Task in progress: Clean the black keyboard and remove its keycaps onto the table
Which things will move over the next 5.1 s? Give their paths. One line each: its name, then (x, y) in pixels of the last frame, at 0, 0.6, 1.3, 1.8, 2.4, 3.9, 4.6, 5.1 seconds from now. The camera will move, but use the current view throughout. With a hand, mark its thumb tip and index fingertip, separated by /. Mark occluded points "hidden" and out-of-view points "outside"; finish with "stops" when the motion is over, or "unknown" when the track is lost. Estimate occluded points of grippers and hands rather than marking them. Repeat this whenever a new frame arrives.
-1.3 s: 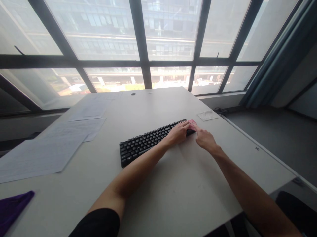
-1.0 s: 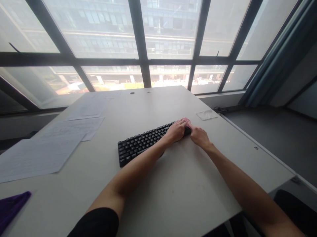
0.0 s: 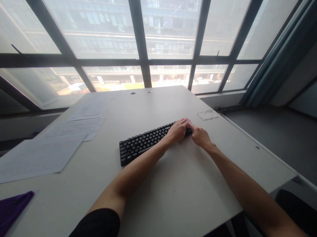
pink hairbrush: (189, 124) (192, 126) (198, 125) (191, 125) (183, 130) (178, 128) (139, 143) (150, 140)
left hand: (186, 127)/(192, 124) (187, 127)/(191, 125) (188, 126)/(190, 125) (188, 128)/(192, 124) (183, 124)/(183, 127) (177, 136)/(179, 125) (140, 150)/(142, 137) (139, 152)/(142, 140)
right hand: (193, 131)/(189, 123) (199, 132)/(192, 125) (203, 133)/(198, 124) (195, 130)/(190, 125) (188, 134)/(181, 130) (179, 135)/(176, 128) (143, 152)/(136, 143) (159, 148)/(151, 139)

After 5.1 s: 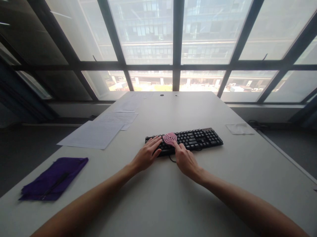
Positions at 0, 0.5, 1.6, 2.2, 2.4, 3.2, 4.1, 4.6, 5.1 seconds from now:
pink hairbrush: (172, 141) (169, 143) (160, 148) (151, 150) (152, 148) (152, 140) (173, 136) (210, 132) (222, 136)
left hand: (161, 150)/(165, 139) (165, 155)/(168, 141) (151, 144)/(158, 148) (143, 141)/(147, 150) (143, 141)/(150, 146) (143, 136)/(150, 137) (172, 145)/(174, 134) (189, 145)/(187, 134) (168, 147)/(169, 138)
right hand: (179, 151)/(173, 140) (177, 155)/(170, 144) (172, 159)/(163, 149) (164, 160)/(154, 153) (164, 158)/(155, 149) (160, 148)/(154, 144) (179, 147)/(173, 137) (214, 141)/(210, 132) (227, 146)/(224, 135)

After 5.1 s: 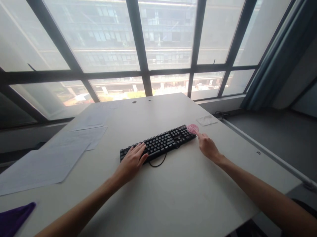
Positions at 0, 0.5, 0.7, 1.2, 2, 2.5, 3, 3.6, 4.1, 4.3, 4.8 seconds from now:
black keyboard: (159, 144) (159, 146) (159, 146) (159, 147) (159, 147) (159, 147) (160, 147) (162, 147) (166, 148) stops
pink hairbrush: (195, 130) (166, 145) (178, 139) (221, 125) (210, 118) (206, 123) stops
left hand: (148, 155)/(148, 145) (138, 166)/(138, 153) (139, 165)/(139, 152) (134, 160)/(139, 153) (126, 158)/(131, 155) (122, 154)/(127, 151) (120, 156)/(121, 149) (120, 159)/(122, 153) (115, 162)/(116, 154) (75, 181)/(78, 174) (13, 236)/(22, 223)
right hand: (200, 138)/(197, 130) (177, 154)/(168, 145) (188, 149)/(181, 140) (225, 131)/(222, 127) (211, 120)/(211, 121) (208, 125)/(209, 126) (207, 123)/(207, 121) (195, 130)/(193, 131) (197, 129)/(193, 128) unknown

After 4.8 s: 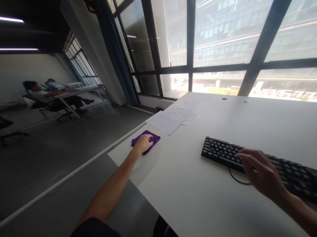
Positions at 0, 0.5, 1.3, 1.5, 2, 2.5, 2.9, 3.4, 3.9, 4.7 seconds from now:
black keyboard: (258, 165) (258, 165) (262, 164) (265, 166) (280, 177) (279, 176) (279, 176) (279, 176) (279, 176) (281, 177)
black wire keycap puller: (151, 140) (203, 150) (248, 147) (252, 142) (255, 145) (228, 142) (223, 141) (221, 139) (219, 142) (217, 145)
left hand: (152, 142)/(155, 138) (202, 146)/(202, 144) (212, 146)/(209, 134) (214, 150)/(212, 135) (218, 152)/(218, 141) (215, 146)/(216, 145) (215, 149)/(214, 150) (214, 145)/(213, 148) (212, 144)/(213, 146) (214, 152)/(211, 151)
right hand: (243, 161)/(237, 157) (205, 158)/(203, 145) (242, 149)/(241, 148) (249, 144)/(247, 145) (253, 147)/(251, 149) (223, 144)/(222, 145) (217, 141)/(216, 144) (217, 140)/(216, 142) (214, 143)/(213, 146) (212, 146)/(212, 151)

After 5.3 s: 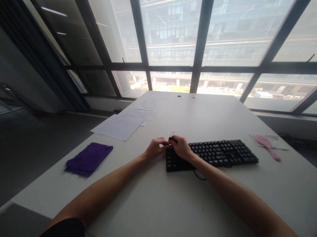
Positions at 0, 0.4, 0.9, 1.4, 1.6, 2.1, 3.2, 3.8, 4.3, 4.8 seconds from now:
black wire keycap puller: (171, 139) (174, 136) (176, 134) (176, 133) (179, 132) (178, 132) (177, 133) (177, 132) stops
black keycap: hidden hidden (170, 141) (171, 142) (167, 137) (163, 120) (163, 121) (163, 121) (163, 121) hidden
left hand: (171, 146)/(170, 146) (171, 143)/(172, 141) (170, 143)/(170, 137) (171, 144)/(173, 142) (168, 138)/(168, 136) (163, 121)/(163, 119) (163, 122)/(162, 116) (163, 122)/(162, 116) (163, 122)/(161, 116) (164, 120)/(165, 117)
right hand: (170, 140)/(171, 145) (172, 137)/(172, 140) (173, 135)/(173, 138) (174, 134)/(174, 138) (176, 132)/(176, 136) (175, 133)/(175, 136) (175, 133)/(175, 137) (175, 133)/(175, 137) (175, 133)/(175, 137) (177, 132)/(177, 135)

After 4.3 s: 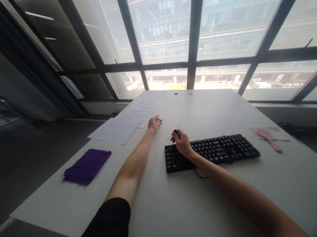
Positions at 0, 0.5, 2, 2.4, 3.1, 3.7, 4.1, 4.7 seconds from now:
black keyboard: (212, 152) (212, 152) (215, 160) stops
black wire keycap puller: (175, 132) (177, 130) (176, 136) (173, 141) (177, 139) stops
left hand: (162, 122)/(159, 115) (161, 120)/(163, 117) (172, 141)/(176, 142) (170, 144)/(175, 142) (176, 147)/(176, 145) stops
right hand: (173, 132)/(173, 137) (175, 132)/(176, 135) (175, 138)/(176, 142) (174, 144)/(172, 146) (177, 140)/(178, 145) stops

